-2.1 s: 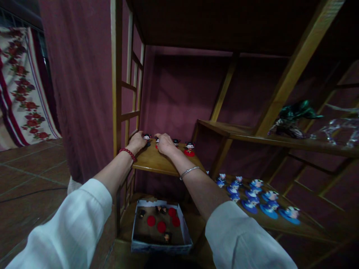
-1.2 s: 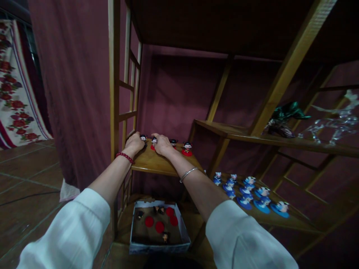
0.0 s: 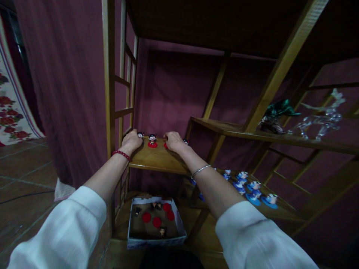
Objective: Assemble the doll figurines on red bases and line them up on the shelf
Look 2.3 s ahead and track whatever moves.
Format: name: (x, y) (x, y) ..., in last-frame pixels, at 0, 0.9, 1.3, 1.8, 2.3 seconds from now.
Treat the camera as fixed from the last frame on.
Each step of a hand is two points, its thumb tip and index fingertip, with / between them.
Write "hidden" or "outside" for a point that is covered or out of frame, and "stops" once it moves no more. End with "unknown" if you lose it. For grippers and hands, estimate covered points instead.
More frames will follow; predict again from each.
black-haired doll on red base: (186, 142) (186, 142) (182, 147) stops
right hand: (167, 141)/(164, 138) (168, 135)/(168, 131) (183, 148)/(179, 141) (180, 147)/(177, 142) (179, 147)/(176, 142)

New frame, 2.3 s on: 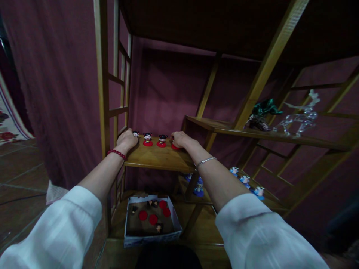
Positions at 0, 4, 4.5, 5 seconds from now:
small peach-faced doll figurine: (159, 228) (163, 211) stops
round red base: (153, 219) (151, 218) (154, 212) (153, 211)
left hand: (135, 138)/(133, 134) (149, 225)/(151, 213) (155, 217)/(153, 211) (154, 216)/(155, 211)
right hand: (174, 145)/(171, 141) (158, 217)/(156, 214) (158, 216)/(156, 212) (158, 215)/(157, 210)

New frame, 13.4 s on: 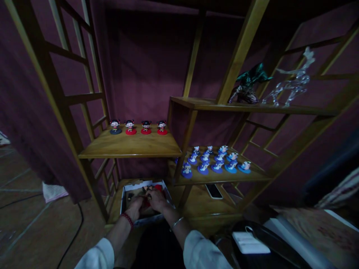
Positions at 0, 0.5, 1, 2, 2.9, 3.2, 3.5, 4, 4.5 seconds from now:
small peach-faced doll figurine: (149, 192) (150, 186) (146, 184) (137, 181) (121, 154) (117, 144) (113, 140) (110, 135) (107, 131)
round red base: (147, 200) (148, 193) (145, 192) (135, 191) (118, 164) (116, 153) (110, 148) (106, 142) (104, 138)
left hand: (147, 199)/(148, 197) (145, 189)/(145, 187) (141, 188)/(142, 185) (130, 187)/(127, 186) (111, 177)/(112, 160) (109, 170)/(111, 153) (105, 167)/(110, 151) (105, 162)/(107, 147) (101, 154)/(104, 141)
right hand: (150, 199)/(146, 197) (151, 189)/(147, 180) (149, 188)/(145, 175) (135, 199)/(134, 170) (118, 170)/(120, 144) (114, 158)/(115, 135) (111, 152)/(111, 133) (108, 146)/(108, 130) (108, 141)/(105, 126)

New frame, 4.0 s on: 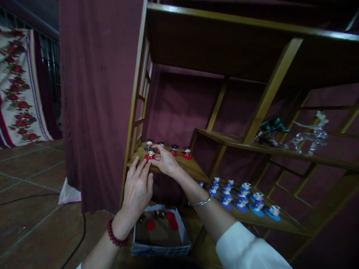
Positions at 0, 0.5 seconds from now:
left hand: (151, 174)/(152, 162) (147, 167)/(149, 157)

